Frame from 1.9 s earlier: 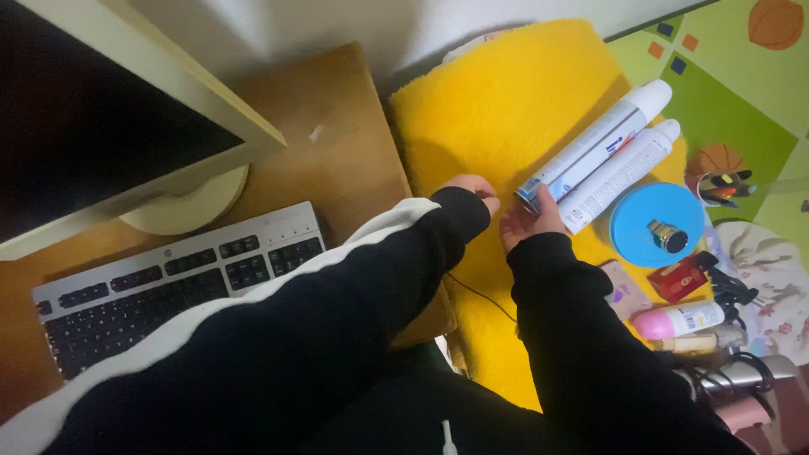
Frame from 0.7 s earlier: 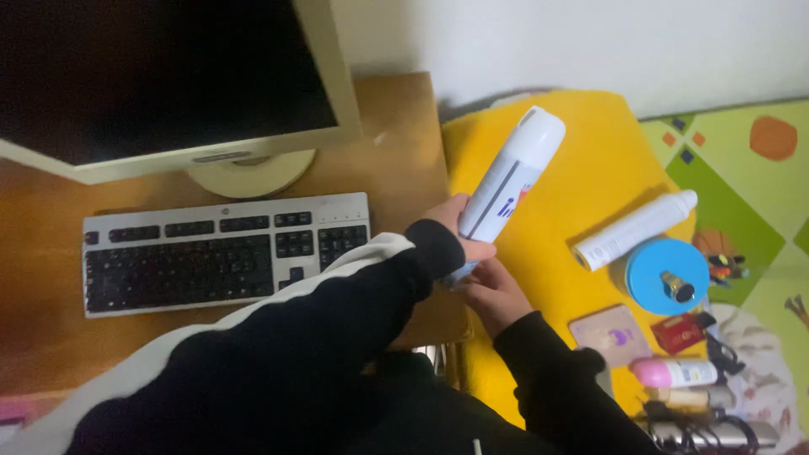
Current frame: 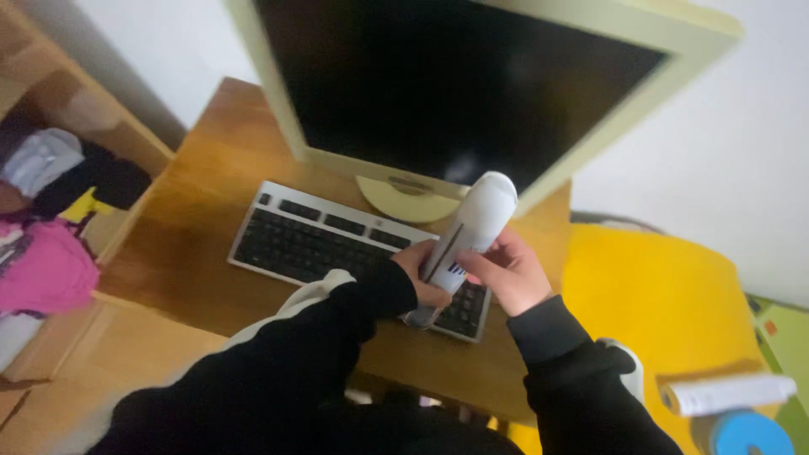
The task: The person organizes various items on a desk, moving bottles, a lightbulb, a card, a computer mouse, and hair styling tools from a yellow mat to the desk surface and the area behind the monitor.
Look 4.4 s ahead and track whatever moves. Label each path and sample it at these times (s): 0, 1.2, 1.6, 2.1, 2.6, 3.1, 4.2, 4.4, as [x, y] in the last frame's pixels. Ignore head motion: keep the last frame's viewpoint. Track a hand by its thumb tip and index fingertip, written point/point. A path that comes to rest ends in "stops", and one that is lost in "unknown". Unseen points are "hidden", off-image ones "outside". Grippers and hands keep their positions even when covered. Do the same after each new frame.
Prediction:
tall white aerosol can with blue and orange label: [461, 246] [194, 56] [216, 29] [244, 37] [261, 40] [254, 33] stops
left hand: [450, 300]/[448, 257] [197, 92]/[199, 72] [224, 59]/[220, 38] [252, 69]/[249, 47] [267, 70]/[265, 47] [259, 68]/[254, 52] [306, 217]/[312, 222] [353, 245]/[359, 247]
right hand: [461, 262]/[466, 237] [184, 95]/[220, 71] [219, 85]/[246, 66] [262, 111]/[279, 98] [261, 100]/[284, 88] [267, 125]/[289, 113] [342, 256]/[348, 252] [388, 277]/[392, 271]

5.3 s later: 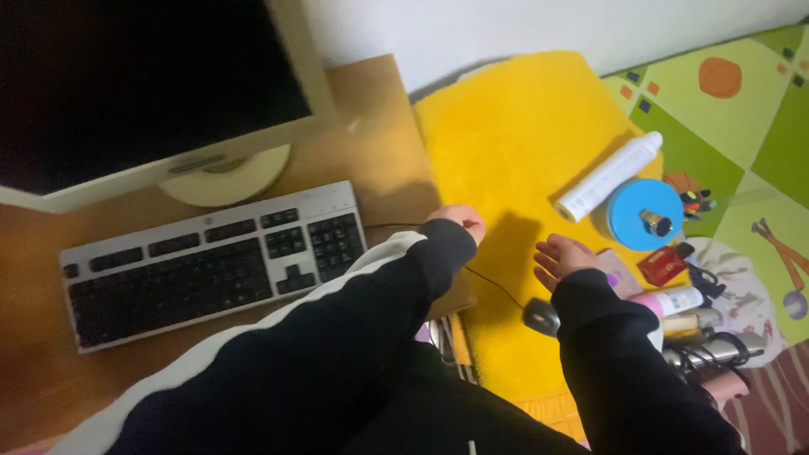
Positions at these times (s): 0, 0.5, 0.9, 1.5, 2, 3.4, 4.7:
white Dove spray can: [608, 177] [612, 174] [605, 175] [532, 179] [393, 209] outside outside
left hand: [477, 226]/[482, 226] [531, 215]/[531, 205] [529, 208]/[530, 201] [533, 195]/[517, 190] [411, 237]/[388, 203] outside outside
right hand: [547, 237]/[553, 238] [561, 201]/[572, 222] [547, 200]/[560, 217] [514, 244]/[506, 231] [413, 208]/[414, 185] outside outside

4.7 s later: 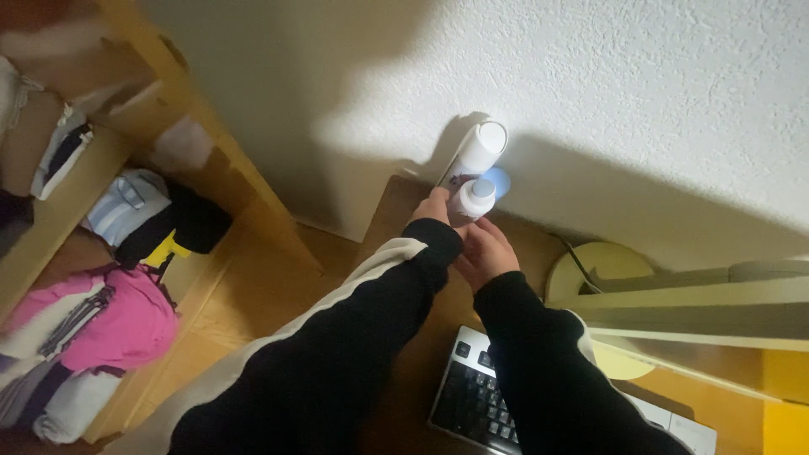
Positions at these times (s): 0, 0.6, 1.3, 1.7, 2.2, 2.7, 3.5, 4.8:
left hand: [472, 224]/[449, 200] [461, 296]/[455, 287] [546, 413]/[543, 415] outside outside outside outside [562, 434]/[538, 397]
right hand: [449, 252]/[453, 249] [471, 294]/[466, 287] [566, 424]/[558, 413] outside outside outside outside outside/[625, 452]

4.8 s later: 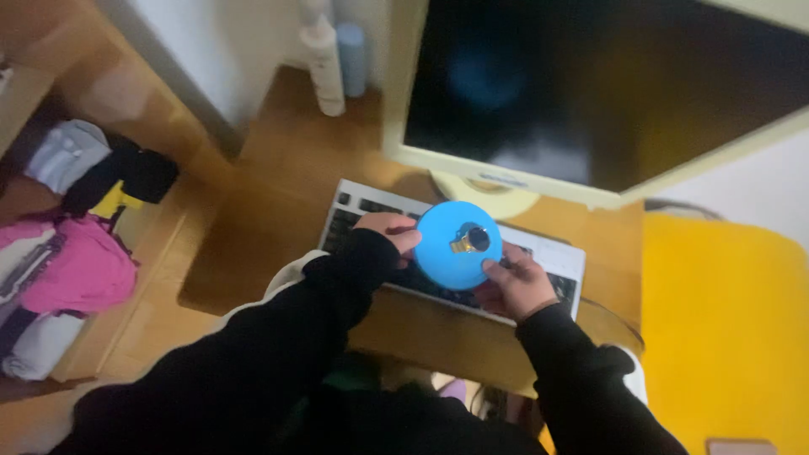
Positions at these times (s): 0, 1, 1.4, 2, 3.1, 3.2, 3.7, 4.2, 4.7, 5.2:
round blue tin with a wristwatch on its lid: [458, 245] [327, 145] [346, 131] [359, 115] [360, 107] stops
left hand: [425, 240]/[414, 224] [309, 155]/[308, 148] [339, 155]/[336, 146] [359, 157]/[360, 158] [384, 170]/[380, 157] [376, 173]/[375, 163] [370, 201]/[378, 198] [435, 245]/[438, 244] [547, 328]/[549, 324] [635, 384]/[637, 383]
right hand: [475, 268]/[481, 248] [357, 174]/[379, 165] [374, 167]/[395, 161] [379, 156]/[402, 162] [369, 131]/[368, 141] [369, 143]/[363, 153] [388, 196]/[392, 201] [465, 258]/[466, 257] [609, 364]/[605, 360] outside

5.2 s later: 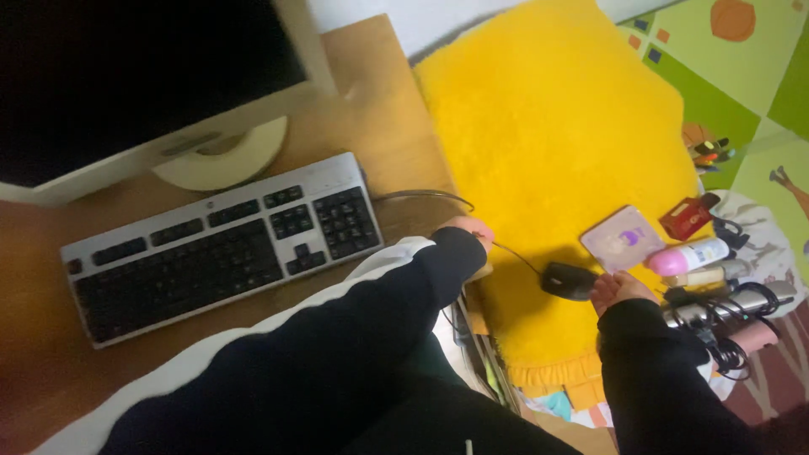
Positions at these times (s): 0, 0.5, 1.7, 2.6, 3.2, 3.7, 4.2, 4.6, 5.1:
square pink card with purple figure: [623, 241] [610, 246] [576, 235] [383, 227] [183, 259] [78, 259] [68, 203] [62, 225] [68, 222]
left hand: [487, 237]/[492, 233] [566, 240]/[565, 225] [543, 232]/[546, 222] [350, 244]/[348, 227] [166, 283]/[162, 267] [63, 282]/[65, 268] [48, 232]/[49, 212] [64, 249]/[65, 234] [84, 244]/[80, 229]
right hand: [614, 274]/[614, 273] [604, 274]/[616, 272] [583, 262]/[590, 258] [418, 246]/[423, 231] [219, 269]/[230, 251] [111, 277]/[125, 249] [101, 226]/[122, 205] [83, 252]/[93, 231] [68, 244]/[83, 222]

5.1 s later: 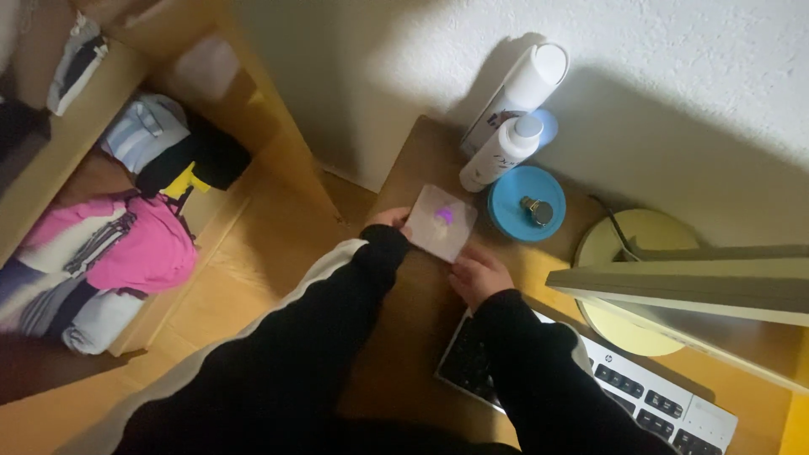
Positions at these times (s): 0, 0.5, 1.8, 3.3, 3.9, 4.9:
left hand: [414, 230]/[412, 210] [417, 217]/[419, 218] [526, 337]/[534, 332] outside outside outside/[717, 444]
right hand: [451, 259]/[461, 242] [456, 249]/[470, 235] [577, 383]/[577, 369] outside outside outside

